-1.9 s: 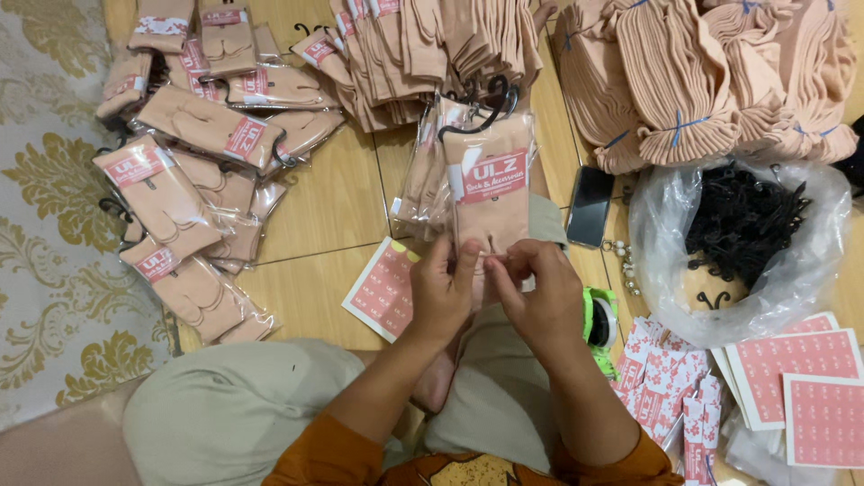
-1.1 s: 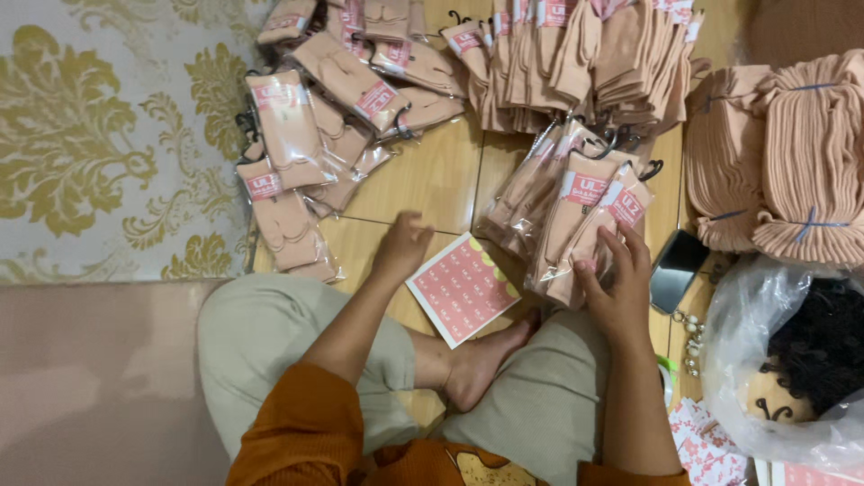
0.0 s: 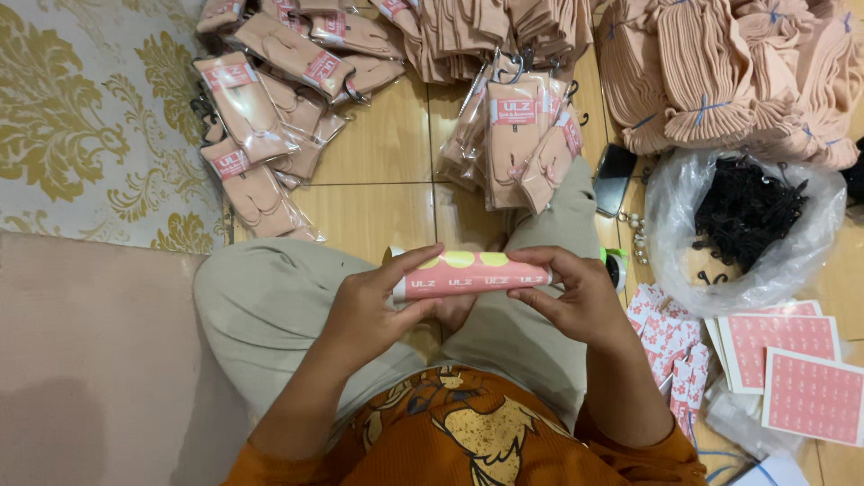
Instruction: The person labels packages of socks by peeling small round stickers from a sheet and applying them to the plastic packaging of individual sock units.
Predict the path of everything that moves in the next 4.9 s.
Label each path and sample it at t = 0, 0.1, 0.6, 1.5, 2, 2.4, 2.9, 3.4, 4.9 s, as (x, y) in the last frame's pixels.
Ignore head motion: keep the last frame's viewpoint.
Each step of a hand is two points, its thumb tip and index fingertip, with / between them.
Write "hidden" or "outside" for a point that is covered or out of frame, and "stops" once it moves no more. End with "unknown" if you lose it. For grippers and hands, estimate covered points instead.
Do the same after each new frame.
pink sticker sheet with yellow back: (473, 274) (476, 282) (462, 309) (410, 289) stops
bagged beige sock pack: (246, 105) (246, 105) (246, 105) (246, 105) (259, 132) (245, 113) (287, 116) (399, 138) (346, 139)
bagged beige sock pack: hidden hidden hidden hidden hidden (276, 105) (304, 129) (349, 139) (296, 138)
left hand: (434, 306)/(437, 253) (432, 300)/(441, 272) (432, 271)/(426, 279) (396, 251)/(389, 210) (274, 155)/(267, 163) (276, 137)/(223, 143) (305, 130)/(273, 139) (394, 162)/(340, 119) (320, 136)/(278, 127)
right hand: (513, 290)/(515, 245) (514, 291)/(514, 274) (517, 265)/(518, 266) (428, 262)/(437, 242) (453, 228)/(468, 184) (461, 231)/(478, 188) (462, 225)/(469, 190) (428, 170)/(443, 142) (363, 172)/(375, 140)

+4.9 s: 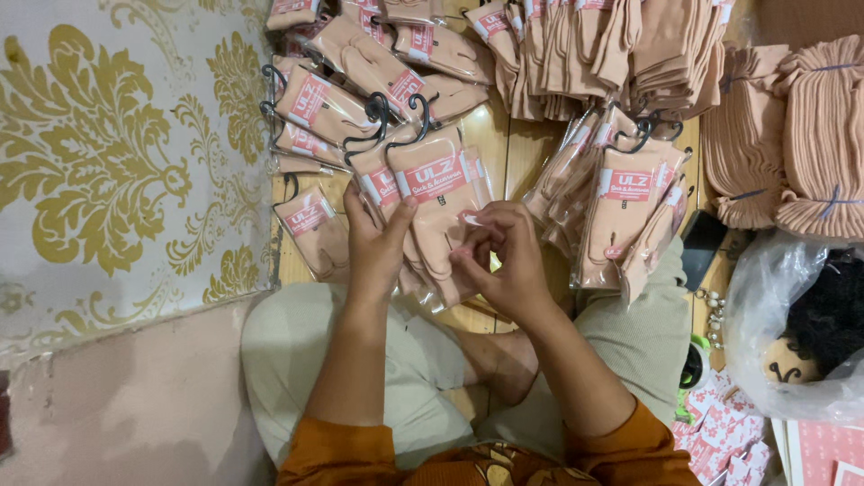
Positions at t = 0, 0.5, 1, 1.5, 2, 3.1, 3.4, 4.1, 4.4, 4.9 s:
pink sticker sheet with yellow back: (501, 401) (501, 401) (501, 401) (501, 401) (501, 401) (579, 354) (608, 413) (592, 444) (560, 428) (516, 326)
bagged beige sock pack: (445, 209) (469, 200) (456, 194) stops
bagged beige sock pack: (398, 216) (348, 207) (455, 215) (492, 206) hidden (490, 226) stops
bagged beige sock pack: (383, 223) (333, 214) (425, 225) (378, 206) (483, 219) (507, 217) stops
left hand: (413, 200)/(359, 174) (356, 189)/(319, 169) (442, 195)/(412, 174) (393, 195)/(361, 174) (472, 209)/(452, 177) (556, 391)/(576, 331) (569, 467)/(591, 450) (576, 407)/(554, 410) (550, 379)/(540, 380) (350, 246)/(297, 222)
right hand: (456, 246)/(479, 217) (467, 232)/(498, 193) (469, 248)/(485, 225) (484, 231)/(508, 213) (497, 255)/(502, 234) (673, 379)/(716, 313) outside/(705, 449) (656, 420)/(687, 418) (581, 412)/outside (520, 371)/(559, 339)

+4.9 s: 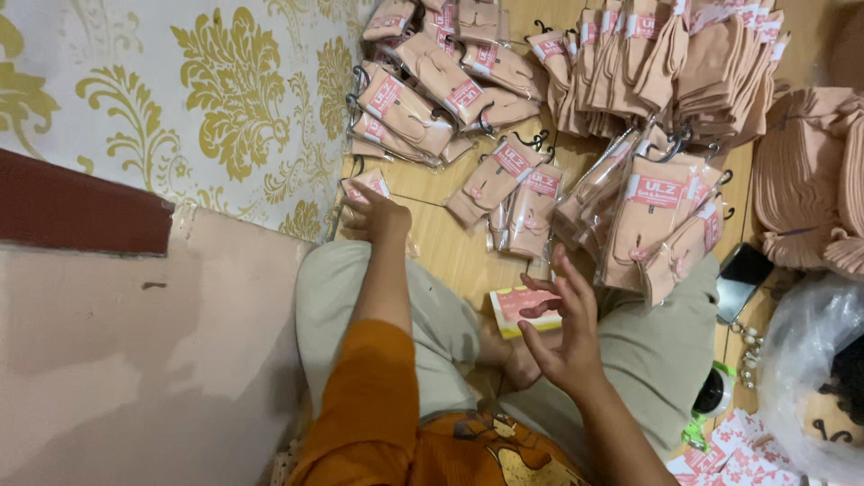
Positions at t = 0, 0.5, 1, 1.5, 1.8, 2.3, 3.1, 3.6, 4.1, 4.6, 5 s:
bagged beige sock pack: (374, 203) (400, 128) (393, 101) (493, 190) (500, 194) (563, 195) (528, 181) (513, 174) (513, 174) (513, 174) hidden
bagged beige sock pack: (404, 111) (427, 144) (376, 110) (458, 193) (465, 201) (492, 200) (522, 199) (534, 177) (540, 153) (540, 153) hidden
bagged beige sock pack: (394, 140) (382, 130) (367, 116) (441, 185) (450, 195) (465, 194) (480, 198) (456, 172) (509, 179) (516, 202) (516, 202)
bagged beige sock pack: (441, 78) (441, 78) (441, 78) (441, 78) (441, 78) (441, 78) (441, 78) (441, 78) (441, 78) (446, 74) (527, 131)
left hand: (397, 218)/(357, 191) (410, 144)/(404, 147) (407, 117)/(371, 122) (500, 195)/(455, 175) (505, 205)/(466, 192) (494, 197)/(472, 188) (491, 202)/(475, 189) (447, 174)/(430, 161) (499, 186)/(488, 168) (444, 78)/(401, 69) (547, 166)/(549, 165)
right hand: (524, 320)/(558, 281) (560, 292)/(579, 257) (567, 267)/(573, 241) (528, 221)/(548, 203) (514, 221)/(505, 219) (581, 201)/(708, 160) (516, 240)/(568, 183) (522, 214)/(557, 172) (509, 241)/(529, 204) (564, 232)/(566, 230) (556, 185)/(562, 148)

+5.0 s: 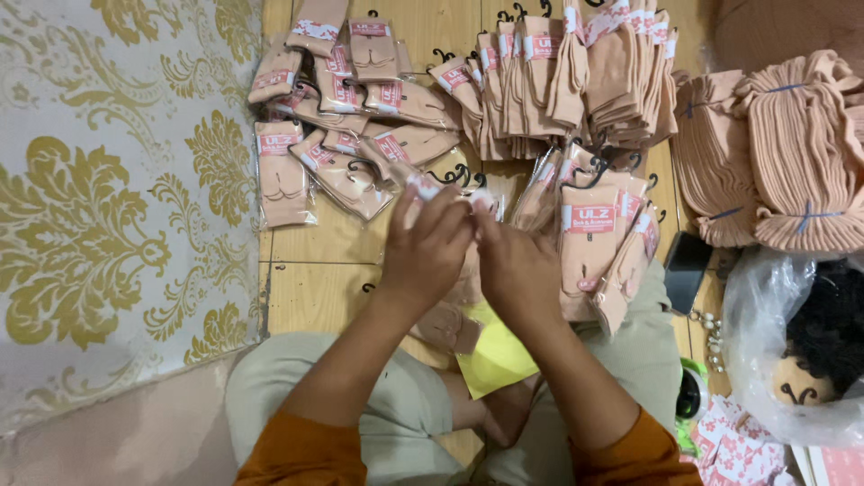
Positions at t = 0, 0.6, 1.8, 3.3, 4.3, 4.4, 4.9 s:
pink sticker sheet with yellow back: (497, 351) (497, 351) (540, 416) (502, 427) (487, 366) stops
bagged beige sock pack: (439, 196) (457, 262) (444, 247) stops
bagged beige sock pack: (410, 144) (410, 144) (410, 144) (410, 144) (371, 158) (375, 157) (367, 195)
left hand: (470, 225)/(472, 222) (436, 285)/(431, 265) (519, 457)/(515, 402) (468, 396)/(484, 372) (335, 161)/(284, 188) (342, 165)/(287, 197) (334, 192)/(309, 197)
right hand: (485, 241)/(479, 208) (485, 300)/(473, 276) (599, 478)/(637, 388) (505, 410)/(538, 398) (524, 337)/(529, 306) (519, 339)/(521, 311) (524, 343)/(522, 325)

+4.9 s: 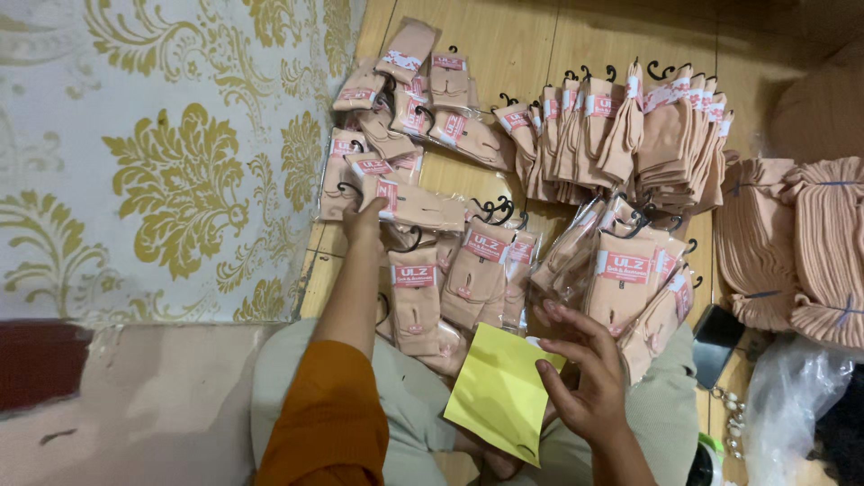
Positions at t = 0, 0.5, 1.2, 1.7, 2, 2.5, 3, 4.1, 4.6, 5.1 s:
bagged beige sock pack: (416, 205) (403, 195) (484, 316) (436, 310) (478, 265) hidden hidden hidden hidden hidden
bagged beige sock pack: (385, 182) (370, 187) (503, 235) (430, 237) (384, 263) (458, 286) (475, 290) (458, 248) (458, 248) hidden
bagged beige sock pack: hidden (364, 148) (378, 205) (389, 249) (396, 277) (437, 282) (417, 271) (455, 302) stops
bagged beige sock pack: hidden hidden (390, 184) (390, 184) (390, 184) (390, 184) (390, 184) (391, 179) (375, 164) (516, 287)
left hand: (386, 198)/(362, 199) (406, 202)/(378, 198) (485, 312)/(464, 279) (368, 276)/(418, 253) (391, 260)/(358, 242) (449, 292)/(431, 263) (427, 269)/(408, 263) (395, 204)/(373, 188) (389, 201)/(372, 182) (472, 314)/(484, 311)
right hand: (542, 360)/(543, 342) (558, 349)/(551, 333) (520, 356)/(532, 336) (485, 347)/(515, 357) (491, 311)/(533, 264) (477, 323)/(490, 299) (490, 309)/(525, 274) (499, 313)/(509, 307) (507, 321)/(503, 311) (522, 327)/(533, 312)

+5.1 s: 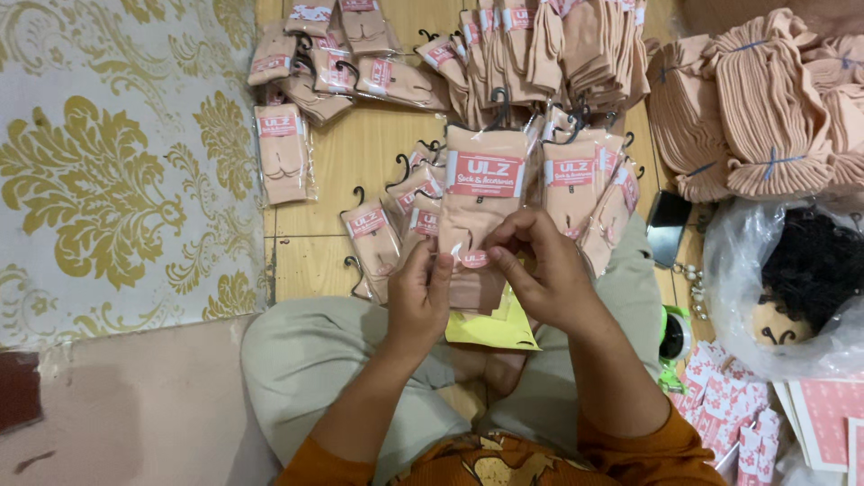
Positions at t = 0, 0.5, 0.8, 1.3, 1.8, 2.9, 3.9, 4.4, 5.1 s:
pink sticker sheet with yellow back: (491, 321) (482, 301) (508, 318) (535, 339) (544, 371) (520, 345) (496, 329) stops
bagged beige sock pack: (479, 216) (461, 226) (478, 235) (478, 235) (478, 235) (478, 235) (478, 235) (478, 235) hidden
bagged beige sock pack: (283, 154) (283, 154) (283, 154) (283, 154) (283, 154) (283, 154) (288, 150) (318, 171) (437, 216)
bagged beige sock pack: hidden hidden hidden hidden hidden hidden hidden (301, 184) (413, 151)
left hand: (443, 251)/(454, 246) (426, 248)/(406, 230) (484, 332)/(489, 273) (528, 400)/(448, 279) (509, 423)/(511, 415) (515, 400)/(516, 342) (299, 170)/(264, 153) (318, 167)/(307, 143) (440, 215)/(378, 154)
right hand: (492, 251)/(500, 234) (499, 330)/(496, 311) (544, 325)/(544, 303) (583, 387)/(593, 341) (663, 425)/(637, 406) (550, 419)/outside (498, 288)/(522, 244) (490, 262)/(495, 211) (457, 260)/(484, 235)

